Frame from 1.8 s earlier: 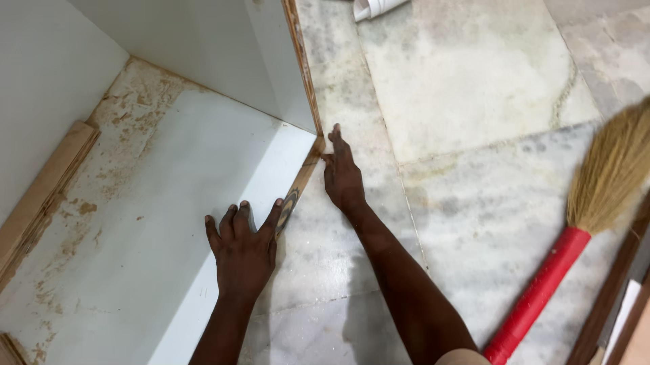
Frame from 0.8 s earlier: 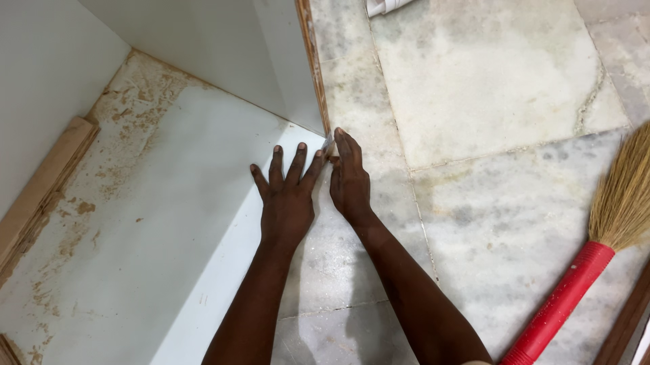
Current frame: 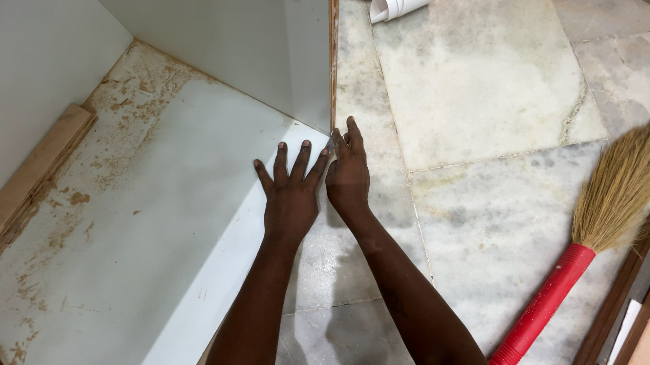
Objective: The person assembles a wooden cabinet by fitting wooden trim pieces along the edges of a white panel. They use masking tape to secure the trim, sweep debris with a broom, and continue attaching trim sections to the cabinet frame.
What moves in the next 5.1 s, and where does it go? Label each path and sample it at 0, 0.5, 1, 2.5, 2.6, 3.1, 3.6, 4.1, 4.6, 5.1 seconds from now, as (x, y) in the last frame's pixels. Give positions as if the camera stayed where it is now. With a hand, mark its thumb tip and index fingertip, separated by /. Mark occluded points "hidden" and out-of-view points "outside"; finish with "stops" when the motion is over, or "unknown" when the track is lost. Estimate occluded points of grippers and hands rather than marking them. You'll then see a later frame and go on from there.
long wooden trim strip with black print: (330, 147) (333, 145) (328, 156) (326, 167) stops
right hand: (337, 159)/(336, 128) (359, 160)/(371, 131) (339, 174)/(343, 144) (330, 168)/(343, 137) (330, 168)/(342, 138) (328, 169)/(342, 138) (329, 167)/(344, 137) (345, 163)/(347, 138) (352, 147)/(375, 128) (343, 158)/(361, 130)

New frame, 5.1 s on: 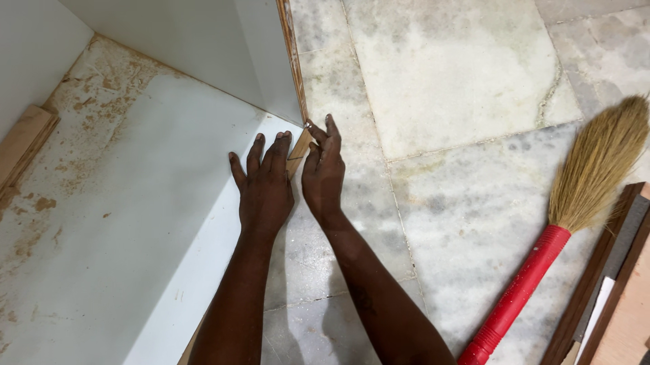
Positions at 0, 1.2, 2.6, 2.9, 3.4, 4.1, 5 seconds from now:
long wooden trim strip with black print: (296, 158) (296, 160) (292, 155) (192, 352) outside outside outside
left hand: (281, 176)/(285, 138) (282, 176)/(286, 139) (275, 177)/(279, 137) (243, 291)/(249, 246) outside outside outside
right hand: (316, 147)/(332, 116) (322, 143)/(341, 111) (305, 170)/(329, 126) (291, 181)/(314, 138) (250, 260)/(285, 221) outside outside

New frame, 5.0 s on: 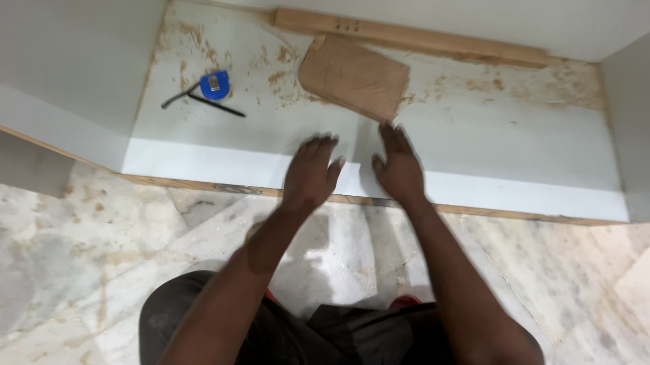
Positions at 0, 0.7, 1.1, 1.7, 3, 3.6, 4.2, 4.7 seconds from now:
long wooden trim strip with black print: (374, 202) (374, 202) (374, 202) (374, 202) (329, 191) (328, 186) (334, 190) (345, 195)
small plywood board with clipped corners: (354, 77) (355, 83) (356, 108) (354, 114) (314, 98) stops
left hand: (341, 160)/(335, 138) (350, 121)/(346, 95) (350, 154)/(346, 125) (357, 140)/(348, 117) (295, 192)/(297, 189) (308, 179)/(298, 178) (312, 182)/(299, 175) (325, 187)/(313, 184)
right hand: (375, 159)/(384, 123) (372, 131)/(379, 102) (392, 149)/(388, 136) (399, 132)/(413, 112) (406, 192)/(399, 190) (379, 176)/(387, 180) (444, 178)/(431, 183) (390, 178)/(407, 187)

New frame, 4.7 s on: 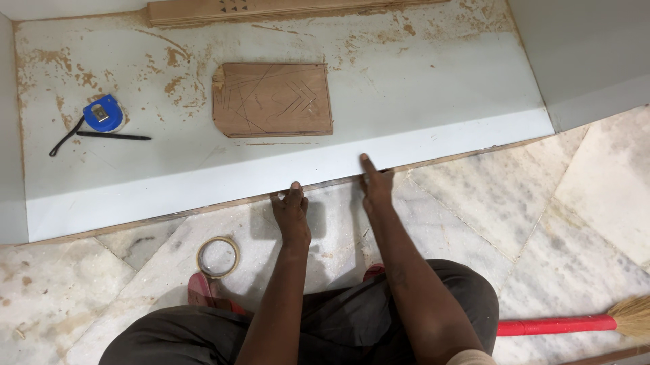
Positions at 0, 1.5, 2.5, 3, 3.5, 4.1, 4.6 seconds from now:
long wooden trim strip with black print: (320, 186) (319, 183) (316, 184) (319, 176) (305, 185) (321, 185) (313, 188)
left hand: (297, 184)/(285, 181) (293, 185)/(287, 187) (297, 185)/(288, 180) (295, 178)/(291, 195) (247, 194)/(282, 186) (259, 197)/(293, 180) (288, 189)/(298, 180)
right hand: (362, 158)/(381, 161) (395, 178)/(427, 157) (374, 174)/(405, 157) (339, 175)/(349, 157) (328, 182)/(326, 163) (252, 195)/(255, 181) (198, 204)/(202, 187)

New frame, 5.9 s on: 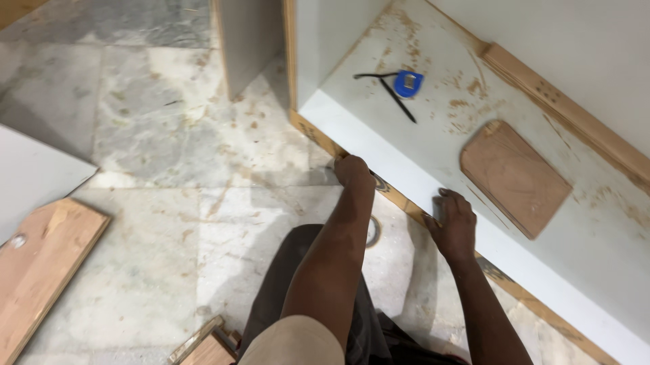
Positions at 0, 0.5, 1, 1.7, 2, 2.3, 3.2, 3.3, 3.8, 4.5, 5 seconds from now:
long wooden trim strip with black print: (437, 229) (434, 229) (458, 244) (412, 199) (409, 196) (405, 191) (411, 188) (349, 152) (368, 165) (370, 167) (366, 160)
left hand: (374, 167)/(365, 168) (332, 136)/(309, 116) (336, 150)/(309, 120) (327, 143)/(308, 115) (324, 138)/(307, 111) (321, 132)/(304, 103) (322, 132)/(297, 106) (327, 138)/(302, 112) (319, 127)/(294, 111) (321, 125)/(296, 109) (320, 116)/(298, 103)
right hand: (424, 218)/(437, 201) (403, 194)/(420, 177) (371, 169)/(387, 157) (331, 132)/(349, 124) (312, 114)/(337, 108) (310, 108)/(333, 102) (312, 110)/(334, 91) (316, 115)/(330, 91) (313, 115)/(324, 93) (318, 116)/(328, 92) (322, 115)/(332, 82)

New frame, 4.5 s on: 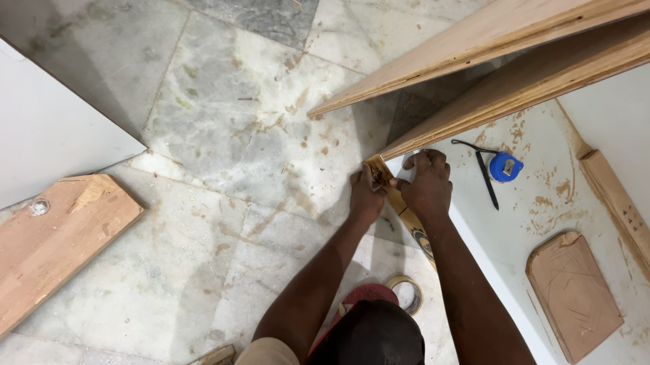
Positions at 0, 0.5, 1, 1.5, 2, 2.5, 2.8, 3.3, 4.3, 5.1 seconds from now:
long wooden trim strip with black print: (427, 251) (424, 244) (424, 240) (422, 242) (423, 242) (422, 243) (420, 238) (417, 236) (420, 239) (479, 349)
left hand: (385, 187)/(363, 162) (389, 181)/(369, 159) (375, 170)/(375, 153) (376, 162)/(370, 155) (366, 153)/(367, 152) (361, 157)/(364, 149) (362, 176)/(362, 158) (373, 165)/(366, 148) (402, 220)/(391, 185) (362, 189)/(364, 183)
right hand: (391, 185)/(410, 165) (394, 185)/(416, 157) (396, 186)/(417, 158) (393, 185)/(414, 156) (393, 184)/(415, 155) (393, 181)/(416, 154) (392, 181)/(414, 152) (390, 179)/(412, 150) (388, 175)/(408, 147) (463, 304)/(474, 276)

